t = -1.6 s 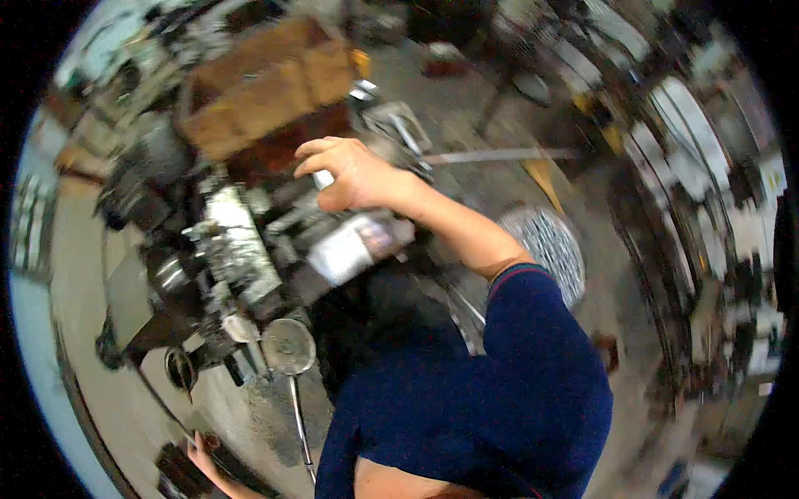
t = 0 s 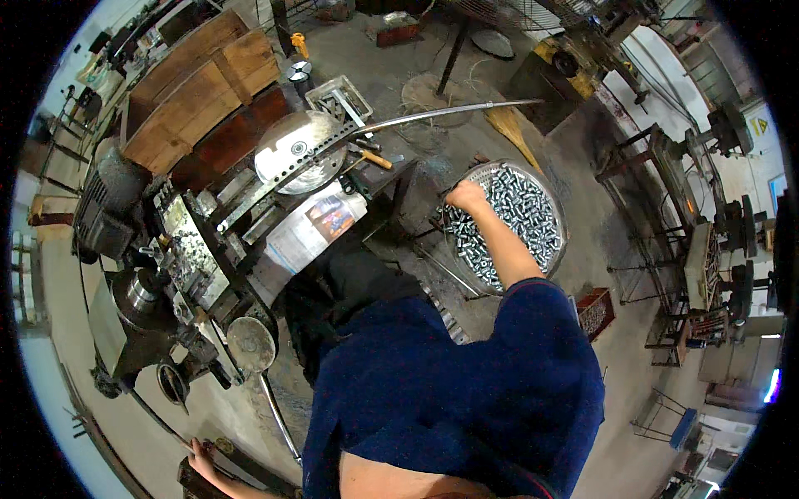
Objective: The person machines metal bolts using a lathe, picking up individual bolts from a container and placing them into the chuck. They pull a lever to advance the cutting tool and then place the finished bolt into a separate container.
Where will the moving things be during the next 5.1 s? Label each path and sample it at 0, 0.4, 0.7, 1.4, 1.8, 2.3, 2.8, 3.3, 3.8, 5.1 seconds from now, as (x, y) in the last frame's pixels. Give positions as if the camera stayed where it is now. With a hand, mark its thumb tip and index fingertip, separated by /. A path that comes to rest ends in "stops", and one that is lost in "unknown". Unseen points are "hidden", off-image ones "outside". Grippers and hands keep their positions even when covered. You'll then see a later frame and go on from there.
long curved steel clamping lever: (160, 420) (160, 419) (172, 451) (172, 451) (172, 451) (179, 442) (173, 457) (160, 448) stops
lathe tool carriage: (194, 253) (194, 253) (194, 253) (194, 253) (194, 253) (194, 253) (194, 253) (194, 253) (215, 238) (195, 252)
small black switch handle: hidden hidden hidden hidden hidden hidden hidden (229, 400) (222, 380) (230, 367)
short metal bolt: hidden (461, 185) (328, 221) (250, 284) (193, 287) (181, 239) (189, 231) (178, 260) stops
left hand: (190, 439)/(197, 442) (195, 442)/(185, 441) (188, 347)/(193, 338) (208, 322)/(222, 333) (162, 371)/(163, 367) (220, 452)/(216, 455) (211, 477)/(209, 477) (229, 392)/(220, 395) (227, 387)/(221, 383) (235, 365)/(234, 375)
right hand: (449, 198)/(458, 193) (456, 188)/(462, 181) (333, 255)/(312, 237) (247, 341)/(222, 336) (188, 327)/(173, 327) (176, 276)/(170, 268) (172, 278)/(170, 267) (232, 229)/(213, 219) (452, 127)/(454, 108) (442, 114)/(446, 108)

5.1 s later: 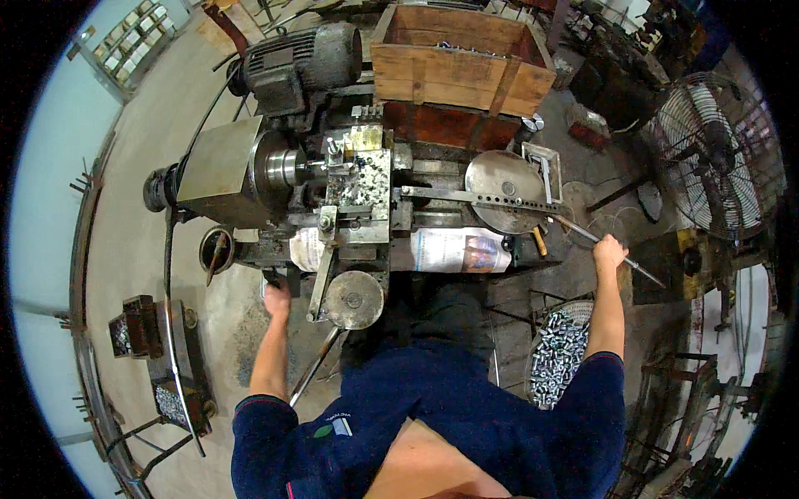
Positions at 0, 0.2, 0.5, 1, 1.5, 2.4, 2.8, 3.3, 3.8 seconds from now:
long curved steel clamping lever: (167, 287) (167, 287) (167, 287) (180, 323) (174, 310) (194, 278) (184, 276) (185, 310) (185, 310)
small black switch handle: (272, 279) (268, 279) (253, 292) hidden hidden hidden hidden hidden hidden
short metal bolt: (313, 166) (313, 166) (313, 166) (339, 141) (398, 94) hidden hidden hidden hidden
short metal bolt: hidden hidden hidden hidden hidden hidden (553, 314) (561, 286) (372, 262)
left hand: (278, 282)/(268, 288) (277, 288)/(266, 284) (258, 294)/(251, 290) (204, 320)/(197, 330) (204, 336)/(201, 340) (197, 311)/(200, 314) (187, 307)/(192, 313) (205, 303)/(197, 287) (366, 252)/(369, 278)
right hand: (598, 244)/(602, 242) (591, 253)/(600, 240) (487, 200)/(482, 173) (326, 177)/(326, 164) (384, 113)/(389, 100) (564, 325)/(567, 319) (552, 326)/(557, 320) (558, 302)/(558, 289) (402, 309)/(377, 276)

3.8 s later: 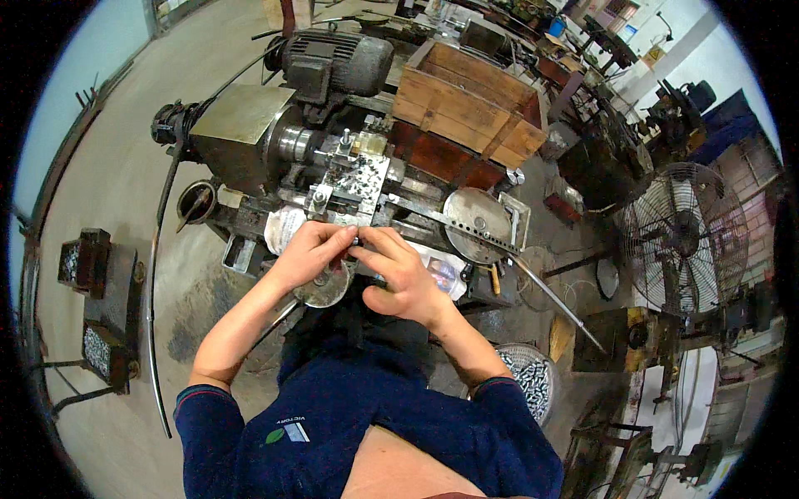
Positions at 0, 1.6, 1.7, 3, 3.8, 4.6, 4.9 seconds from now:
long curved steel clamping lever: (155, 243) (121, 241) (120, 240) (142, 217) (142, 217) (146, 211) (153, 224)
steel feed lever with round disc: (559, 302) hidden hidden (489, 340) (555, 295) (560, 301) (560, 301)
lathe tool carriage: (356, 181) (356, 181) (356, 181) (344, 187) (339, 190) (357, 182) (357, 182)
short metal bolt: (355, 240) (322, 149) (320, 148) (318, 152) (318, 152) (326, 148) (312, 150)
left hand: (353, 227)/(346, 255) (115, 286)/(114, 285) (111, 283)/(110, 283) (212, 313)/(210, 309) (229, 265)/(221, 268) (158, 233)/(154, 225) (147, 271)/(142, 288)
right hand: (371, 287)/(357, 250) (322, 167)/(325, 160) (320, 167)/(324, 160) (480, 370)/(489, 370) (549, 296)/(562, 285) (334, 173)/(331, 156) (316, 171)/(317, 164)

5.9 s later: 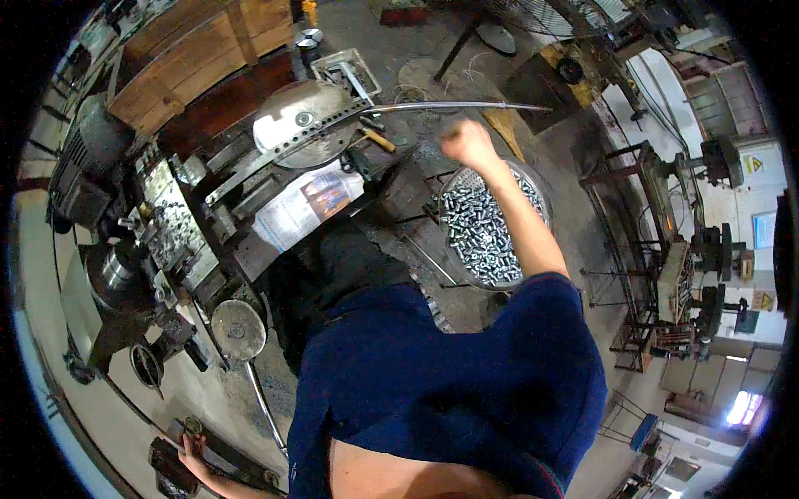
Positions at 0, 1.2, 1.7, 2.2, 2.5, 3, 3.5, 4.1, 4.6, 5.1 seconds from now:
long curved steel clamping lever: (144, 418) (149, 425) (163, 442) (163, 442) (163, 442) (163, 442) (149, 437) (166, 432) (145, 442) (140, 432)
short metal bolt: hidden (444, 183) (234, 301) (219, 299) (187, 312) (173, 309) (136, 241) (141, 232) (138, 236) (140, 244)
left hand: (183, 436)/(182, 431) (174, 440)/(160, 443) (215, 314)/(243, 314) (208, 313)/(225, 327) (175, 326)/(196, 333) (162, 323)/(186, 327) (161, 438)/(149, 429) (209, 448)/(206, 451) (168, 453)/(158, 450) (197, 363)/(193, 358)
right hand: (445, 146)/(447, 138) (446, 183)/(443, 182) (262, 319)/(242, 319) (246, 329)/(224, 325) (211, 331)/(190, 334) (197, 329)/(180, 336) (148, 255)/(144, 241) (151, 251)/(147, 242) (153, 254)/(143, 245) (365, 125)/(350, 106)

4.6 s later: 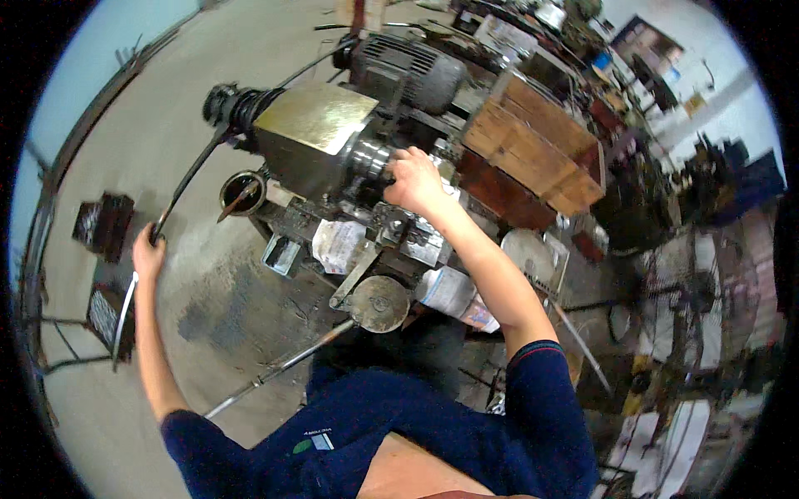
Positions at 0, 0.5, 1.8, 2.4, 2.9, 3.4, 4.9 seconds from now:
long curved steel clamping lever: (169, 210) (184, 205) (184, 205) (184, 205) (159, 222) (194, 225) (201, 232)
steel feed lever with round disc: (579, 339) (586, 347) (549, 360) (585, 339) stops
lathe tool carriage: (427, 225) (427, 225) (414, 207) (425, 213) stops
small black switch handle: hidden (263, 240) (265, 247) (256, 259) hidden hidden hidden
short metal bolt: (392, 166) (385, 170) (385, 170) (385, 170) (357, 161) (457, 144) hidden
left hand: (156, 237)/(153, 222) (256, 249)/(259, 243) (271, 255)/(263, 245) (261, 270)/(252, 262) (144, 257)/(138, 264) (192, 269)/(187, 273) (221, 243)/(215, 222)
right hand: (395, 193)/(395, 178) (548, 305)/(552, 287) (550, 373)/(559, 374) (548, 305)/(560, 287) (363, 193)/(365, 181) (461, 160)/(472, 158) (531, 377)/(535, 367)

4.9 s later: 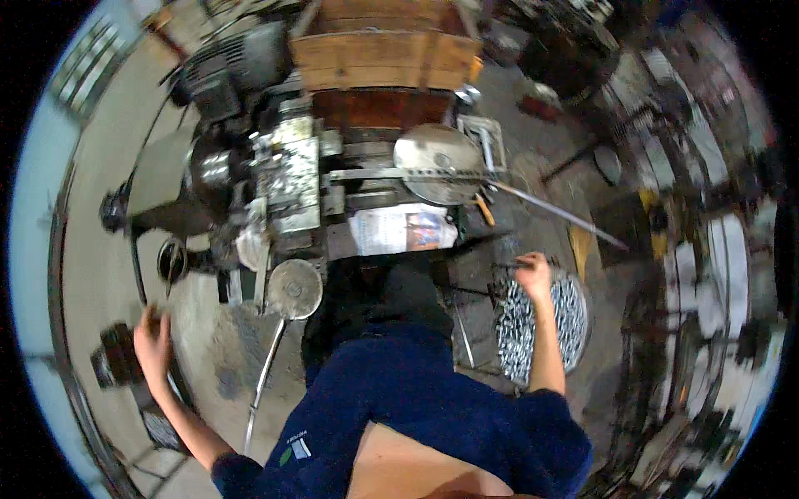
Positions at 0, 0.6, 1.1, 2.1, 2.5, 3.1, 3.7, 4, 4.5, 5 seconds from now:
long curved steel clamping lever: (142, 299) (142, 299) (142, 299) (155, 326) (133, 339) (132, 313) stops
steel feed lever with round disc: (562, 213) (562, 213) (562, 213) hidden hidden (555, 213) (513, 267) (492, 278) (548, 226) (564, 218)
steel cross-slide lever with round disc: (276, 338) (276, 338) (276, 338) (276, 338) (276, 338) (276, 338) (288, 339) (285, 339) (287, 343) (298, 339)
short metal bolt: (519, 262) (292, 251) (259, 235) (255, 157) (255, 157) (251, 164) stops
left hand: (165, 318)/(154, 305) (270, 251)/(290, 271) (248, 248)/(249, 261) (179, 358)/(171, 364) (139, 370)/(135, 368) (212, 300)/(210, 293) (228, 349)/(226, 345) (227, 328)/(224, 322) (215, 300)/(205, 291) (233, 297)/(223, 295)
right hand: (519, 271)/(518, 259) (319, 297)/(283, 272) (277, 274)/(255, 261) (253, 181)/(254, 168) (249, 181)/(252, 169) (465, 188)/(458, 168) (508, 293)/(519, 284) (484, 307)/(494, 300) (552, 234)/(561, 229) (516, 210)/(515, 190)

